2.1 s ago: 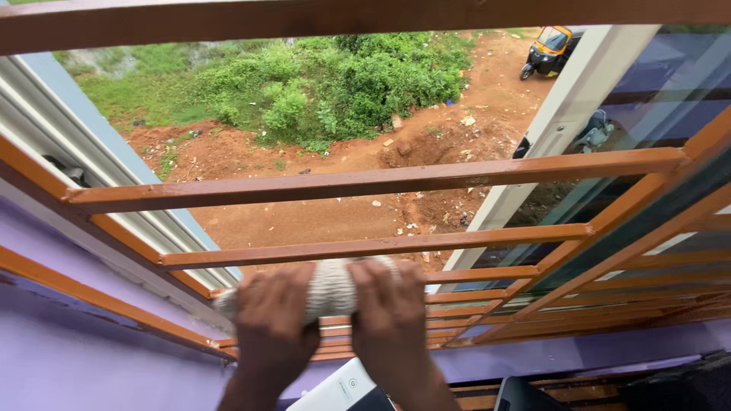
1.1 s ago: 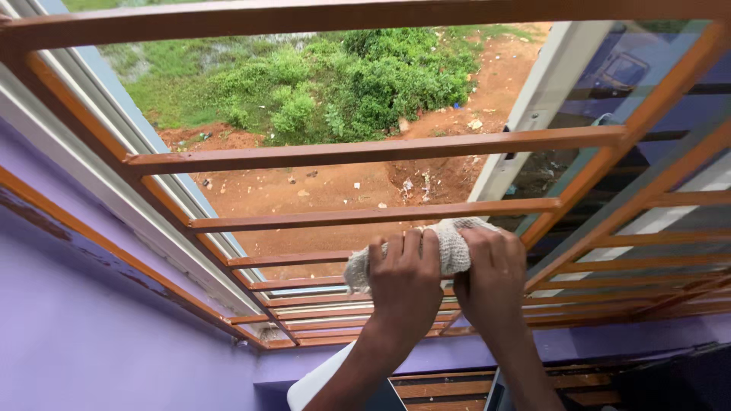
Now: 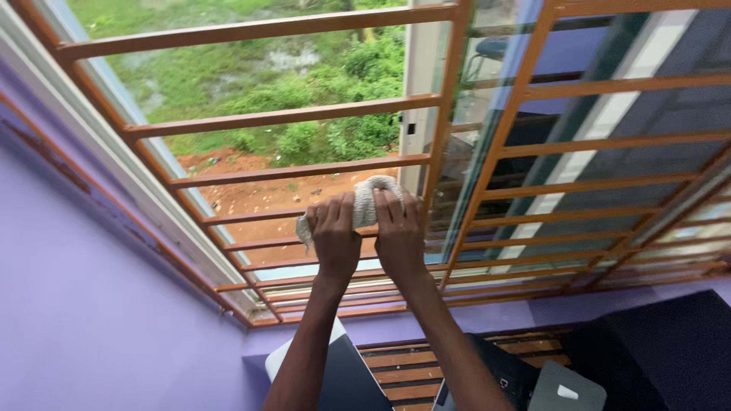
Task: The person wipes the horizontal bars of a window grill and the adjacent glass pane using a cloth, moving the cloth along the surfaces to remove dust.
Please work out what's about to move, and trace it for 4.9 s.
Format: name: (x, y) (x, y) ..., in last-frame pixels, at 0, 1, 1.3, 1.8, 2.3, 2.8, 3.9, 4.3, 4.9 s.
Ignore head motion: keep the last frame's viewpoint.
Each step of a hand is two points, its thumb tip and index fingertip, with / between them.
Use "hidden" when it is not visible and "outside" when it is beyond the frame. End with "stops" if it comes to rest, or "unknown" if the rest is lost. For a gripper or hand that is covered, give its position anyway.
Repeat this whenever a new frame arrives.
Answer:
white knitted cloth: (363, 205) (505, 228) (523, 214) (534, 198) (580, 204) (630, 198) (657, 198) (548, 206) (515, 227)
left hand: (348, 223)/(350, 194) (471, 245)/(495, 214) (502, 227)/(511, 198) (517, 222)/(531, 172) (566, 227)/(566, 188) (608, 221)/(606, 189) (643, 208)/(640, 188) (532, 222)/(538, 193) (498, 249)/(512, 208)
right hand: (384, 222)/(376, 190) (535, 248)/(527, 215) (546, 233)/(539, 205) (543, 218)/(545, 182) (578, 212)/(584, 183) (640, 214)/(644, 180) (642, 198)/(656, 176) (569, 217)/(572, 185) (533, 243)/(526, 211)

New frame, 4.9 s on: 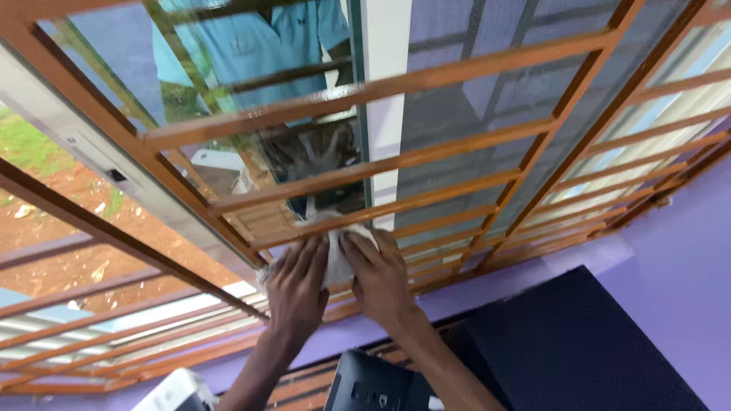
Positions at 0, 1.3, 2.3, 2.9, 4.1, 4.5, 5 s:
white knitted cloth: (336, 256) (456, 235) (389, 253) (434, 239) (347, 278) (385, 272) (446, 251)
left hand: (321, 283)/(325, 235) (449, 251)/(445, 222) (380, 268)/(378, 238) (426, 261)/(422, 227) (335, 293)/(338, 254) (389, 297)/(375, 249) (436, 266)/(434, 234)
right hand: (362, 270)/(344, 235) (460, 243)/(459, 215) (393, 271)/(394, 235) (439, 239)/(440, 218) (356, 294)/(349, 255) (390, 288)/(389, 248) (447, 252)/(443, 224)

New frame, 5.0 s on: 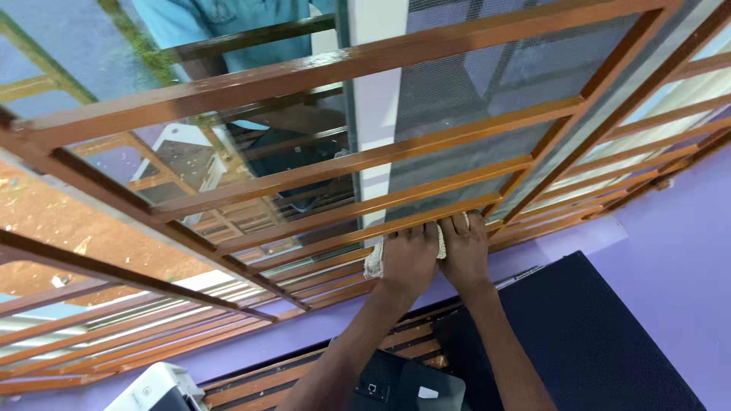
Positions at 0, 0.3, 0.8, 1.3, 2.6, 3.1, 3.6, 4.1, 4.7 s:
white knitted cloth: (440, 242) (391, 252) (325, 272) (442, 244) (338, 291) (339, 284) (419, 258) (411, 260) (327, 279)
left hand: (429, 257)/(427, 223) (390, 269)/(377, 230) (324, 281)/(315, 253) (430, 252)/(424, 232) (321, 314)/(327, 274) (331, 293)/(330, 264) (411, 267)/(410, 252) (398, 277)/(397, 246) (323, 291)/(317, 266)
right hand: (440, 242)/(437, 213) (407, 256)/(402, 226) (334, 280)/(332, 242) (441, 242)/(437, 216) (358, 306)/(342, 277) (344, 296)/(341, 258) (421, 264)/(418, 236) (413, 271)/(419, 238) (334, 291)/(334, 260)

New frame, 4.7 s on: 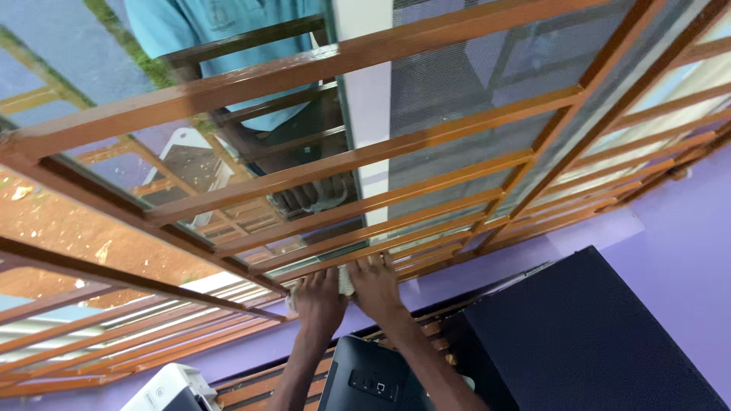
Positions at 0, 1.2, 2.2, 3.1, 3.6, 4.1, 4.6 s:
white knitted cloth: (345, 282) (338, 285) (347, 291) (424, 256) (350, 287) (407, 266) (416, 263)
left hand: (342, 294)/(335, 269) (335, 299)/(332, 267) (340, 296)/(341, 282) (416, 267)/(414, 243) (344, 288)/(343, 266) (400, 271)/(393, 251) (408, 272)/(406, 250)
right hand: (351, 294)/(351, 263) (345, 296)/(346, 261) (358, 287)/(350, 267) (433, 258)/(436, 240) (356, 283)/(354, 264) (414, 269)/(420, 247) (427, 258)/(429, 241)

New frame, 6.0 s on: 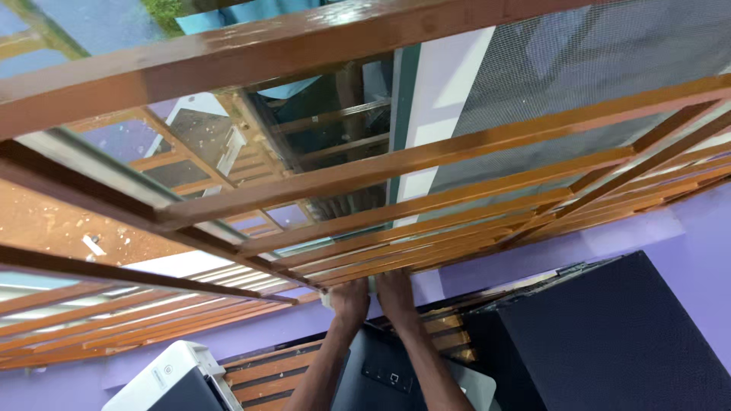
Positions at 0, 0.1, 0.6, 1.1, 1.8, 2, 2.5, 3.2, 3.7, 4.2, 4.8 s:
white knitted cloth: (370, 287) (383, 283) (430, 270) (358, 290) (424, 273) (421, 273) (356, 290) outside outside outside outside
left hand: (360, 291)/(361, 274) (373, 286)/(373, 269) (423, 261)/(422, 250) (345, 291)/(352, 267) (420, 274)/(420, 252) (414, 281)/(418, 254) (343, 299)/(347, 282) outside outside outside outside
right hand: (385, 282)/(376, 261) (395, 275)/(390, 255) (441, 258)/(444, 243) (372, 279)/(368, 261) (433, 258)/(440, 244) (434, 262)/(439, 246) (368, 281)/(364, 266) outside outside outside outside

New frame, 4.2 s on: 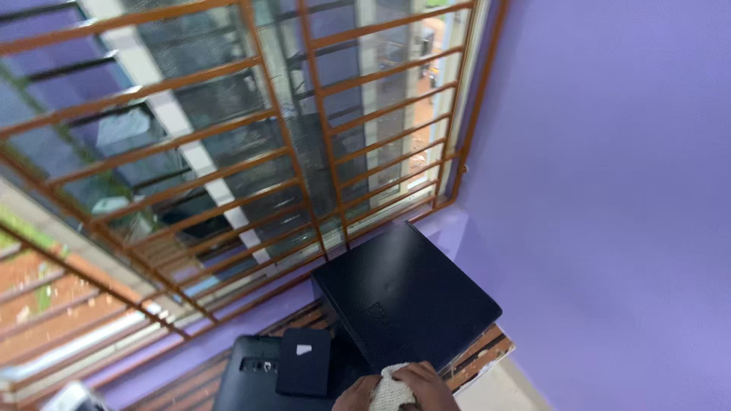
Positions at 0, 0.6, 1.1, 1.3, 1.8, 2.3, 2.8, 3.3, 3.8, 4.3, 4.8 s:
white knitted cloth: (391, 389) (415, 337) (443, 314) (435, 308) (414, 233) (378, 155) (379, 151) (423, 125) (430, 124) (375, 160) (449, 111)
left hand: (377, 392)/(379, 375) (400, 342)/(401, 331) (429, 319)/(425, 312) (427, 309)/(422, 303) (411, 239)/(402, 230) (373, 172)/(364, 141) (373, 162)/(364, 133) (414, 135)/(408, 126) (422, 132)/(414, 113) (370, 175)/(359, 147) (442, 121)/(437, 114)
right hand: (404, 399)/(396, 375) (417, 335)/(412, 333) (442, 309)/(435, 307) (441, 303)/(432, 298) (431, 240)/(420, 223) (389, 154)/(375, 134) (387, 154)/(373, 130) (428, 126)/(422, 109) (437, 128)/(430, 109) (382, 160)/(374, 138) (449, 115)/(447, 97)

